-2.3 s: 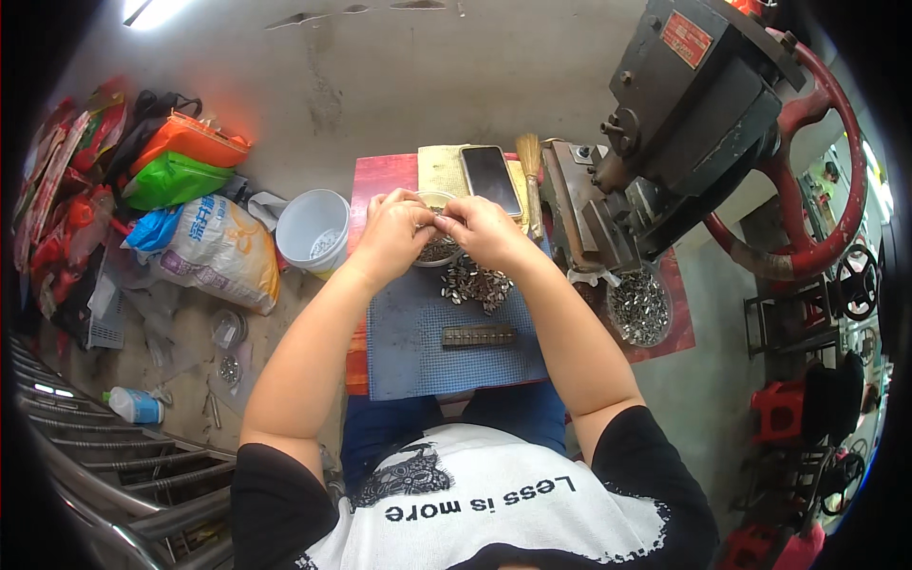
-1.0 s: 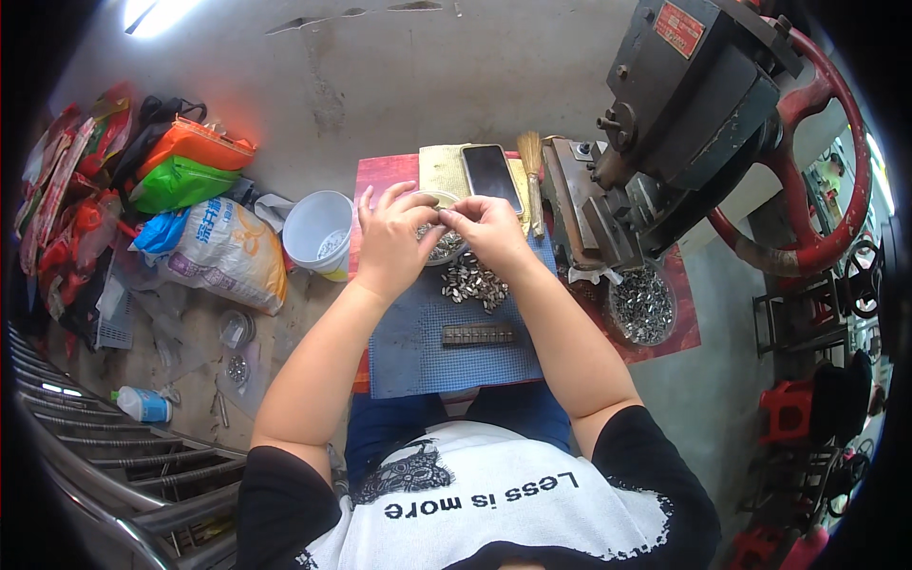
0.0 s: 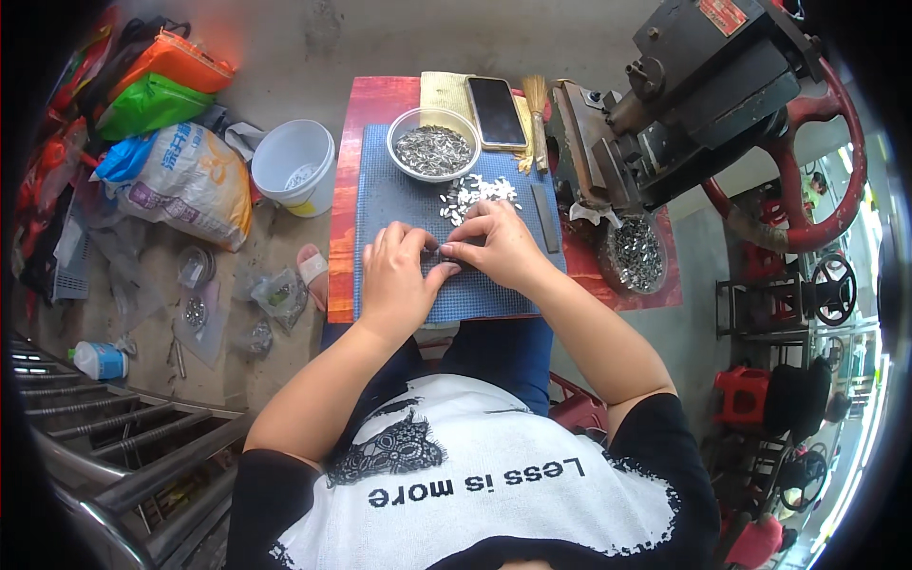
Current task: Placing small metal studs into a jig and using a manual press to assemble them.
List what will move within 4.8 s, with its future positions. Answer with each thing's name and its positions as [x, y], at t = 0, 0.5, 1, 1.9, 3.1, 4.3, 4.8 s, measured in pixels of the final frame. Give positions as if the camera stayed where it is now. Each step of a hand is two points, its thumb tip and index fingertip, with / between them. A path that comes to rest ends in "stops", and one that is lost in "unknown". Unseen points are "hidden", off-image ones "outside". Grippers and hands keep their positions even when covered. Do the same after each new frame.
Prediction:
slotted metal jig bar: [445, 255] [451, 257] [452, 257] [470, 259] [478, 261] stops
flat metal cover plate: [544, 218] [544, 218] [544, 218] [544, 218] [544, 218] [536, 221] [493, 260]
right hand: [446, 252]/[454, 243] [460, 256]/[465, 245] [464, 256]/[468, 244] [479, 258]/[483, 245] [515, 260]/[516, 250] [540, 240]/[547, 227] [508, 271]/[506, 251]

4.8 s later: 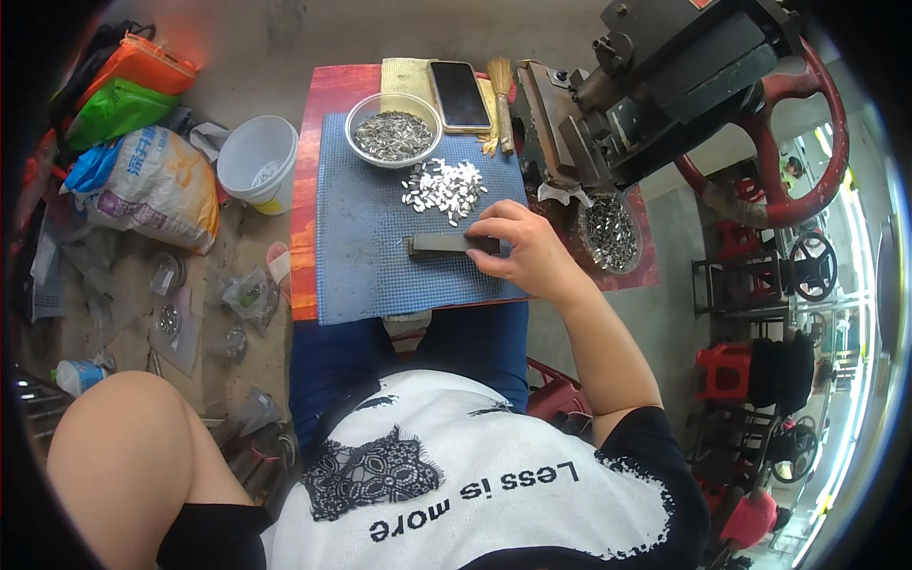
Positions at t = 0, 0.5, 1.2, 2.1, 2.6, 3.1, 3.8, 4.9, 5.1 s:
slotted metal jig bar: [445, 254] [445, 254] [445, 260] [577, 145] [580, 153] [577, 149] [571, 133] [562, 123] [561, 126]
flat metal cover plate: [455, 244] [447, 248] [453, 251] [604, 138] [607, 147] [605, 143] [594, 125] [585, 117] [586, 120]
right hand: [473, 256]/[471, 235] [468, 260]/[464, 239] [470, 274]/[465, 249] [591, 166]/[604, 157] [602, 147]/[605, 142] [672, 157]/[688, 165] [804, 179]/[821, 185] [766, 195]/[780, 204] [773, 193]/[785, 200]

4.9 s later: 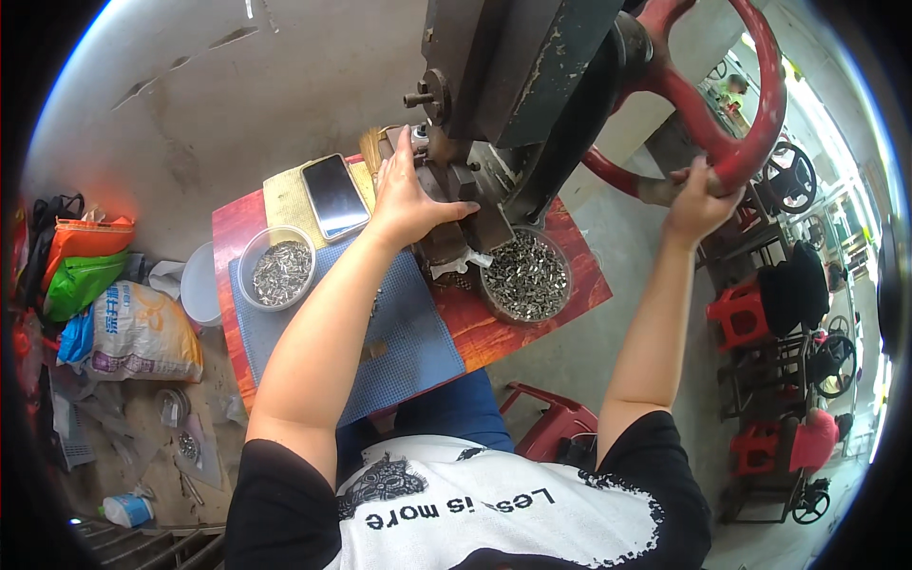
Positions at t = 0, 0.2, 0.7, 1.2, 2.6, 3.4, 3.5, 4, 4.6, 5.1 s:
slotted metal jig bar: [436, 184] [433, 190] [450, 216] [450, 219] [526, 263] [541, 250] [529, 249] [537, 247] [389, 344] [398, 341]
flat metal cover plate: [439, 181] [436, 187] [454, 213] [455, 216] [517, 289] [452, 299] [429, 300] [416, 310] [397, 293] [397, 293]
red press handwheel: [677, 85] [672, 83] [679, 79] [658, 101] stops
left hand: [466, 209]/[400, 128] [462, 219]/[398, 132] [474, 261]/[400, 166] [473, 259]/[404, 159] [506, 338]/[478, 199] [456, 340]/[403, 234] [436, 339]/[390, 251] [413, 336]/[396, 277] [315, 368]/[309, 360] [287, 316]/[281, 307]
right hand: [696, 155]/[719, 156] [705, 148]/[723, 147] [682, 166]/[716, 178] [484, 218]/[483, 203] [535, 238]/[514, 255] [529, 254]/[532, 238] [523, 257]/[526, 239] [547, 230]/[528, 239] [395, 355]/[388, 331] [404, 355]/[395, 331]

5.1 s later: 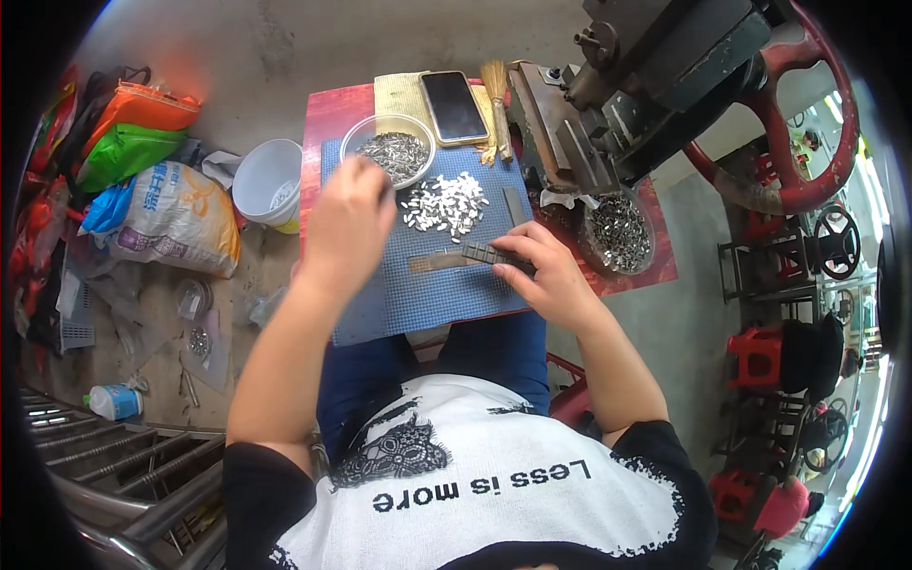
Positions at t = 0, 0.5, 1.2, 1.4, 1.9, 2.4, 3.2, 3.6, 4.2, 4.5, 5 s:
slotted metal jig bar: [496, 256] [517, 258] [527, 249] [526, 249] [524, 248] [517, 248] [442, 262] stops
left hand: [385, 203]/[382, 192] [431, 251]/[432, 246] [445, 266]/[449, 254] [447, 277]/[449, 266] [412, 207]/[412, 199] [441, 255]/[438, 248] [425, 272]/[416, 254] [415, 233]/[412, 226] [406, 241]/[402, 235] [407, 258]/[402, 251] [399, 267]/[400, 257]
right hand: [498, 272]/[495, 245] [514, 271]/[514, 246] [520, 263]/[521, 239] unknown

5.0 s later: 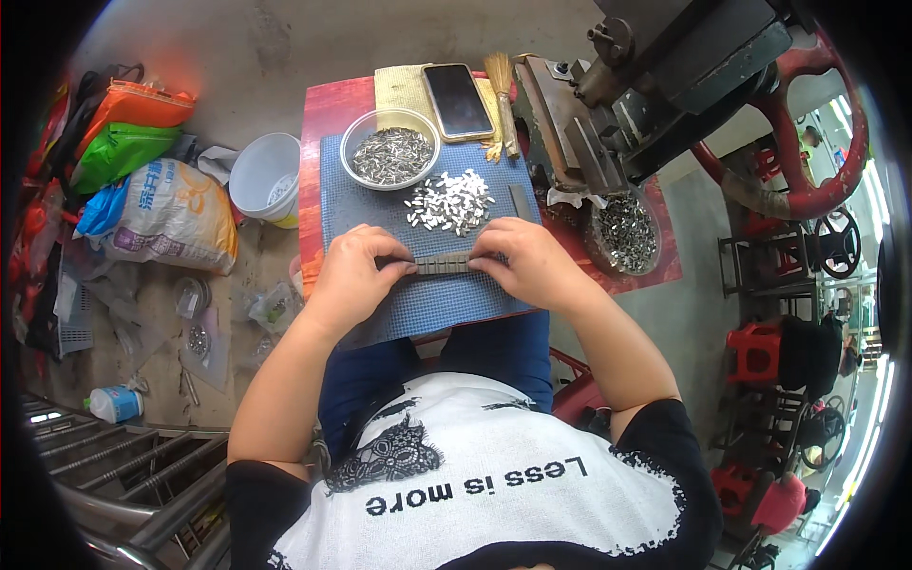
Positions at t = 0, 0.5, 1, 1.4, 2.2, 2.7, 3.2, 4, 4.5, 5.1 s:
left hand: [404, 266]/[405, 256] [426, 230]/[423, 223] [411, 248]/[406, 241] [419, 265]/[413, 255] [414, 227]/[408, 218] [419, 252]/[416, 244] [426, 262]/[426, 254] [423, 227]/[419, 220] [421, 233]/[418, 223] [436, 265]/[434, 255]
right hand: [477, 260]/[479, 253] [478, 241]/[476, 231] [474, 248]/[476, 237] [476, 243]/[478, 233] [477, 233]/[479, 224] [468, 246]/[465, 232] [461, 268]/[459, 258] [461, 265]/[456, 257] [445, 230]/[448, 220] [469, 227]/[474, 218]

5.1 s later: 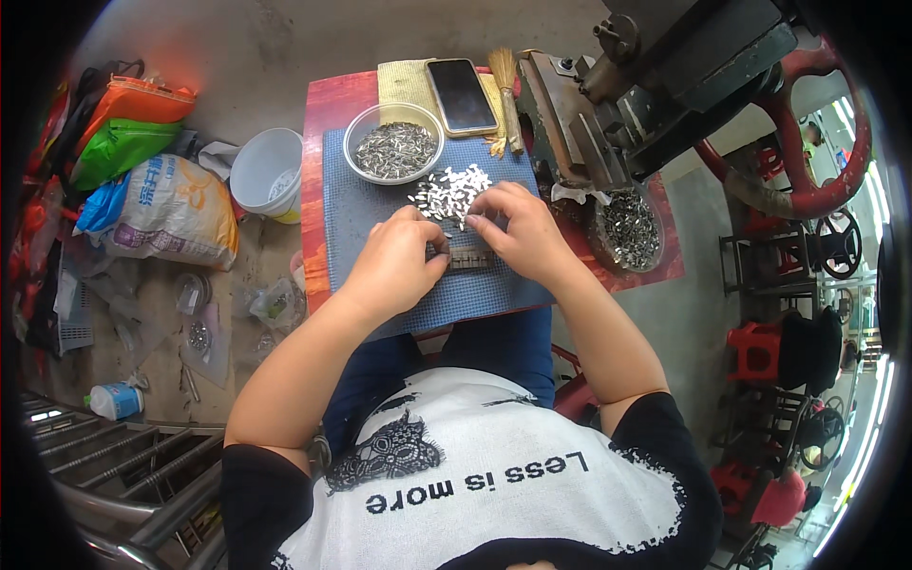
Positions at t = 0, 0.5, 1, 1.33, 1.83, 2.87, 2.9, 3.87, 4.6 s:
left hand: [439, 260]/[436, 250] [440, 264]/[439, 251] [420, 277]/[419, 256] [423, 265]/[425, 249] [378, 168]/[372, 153] [403, 154]/[407, 143] [402, 153]/[406, 143] [403, 142]/[404, 134] [398, 147]/[387, 140]
right hand: [472, 222]/[477, 214] [458, 254]/[463, 244] [468, 246]/[478, 237] [478, 229]/[485, 228] [474, 238]/[483, 235] [396, 137]/[406, 137] [397, 136]/[406, 138] [404, 115]/[405, 120] [398, 134]/[400, 135]

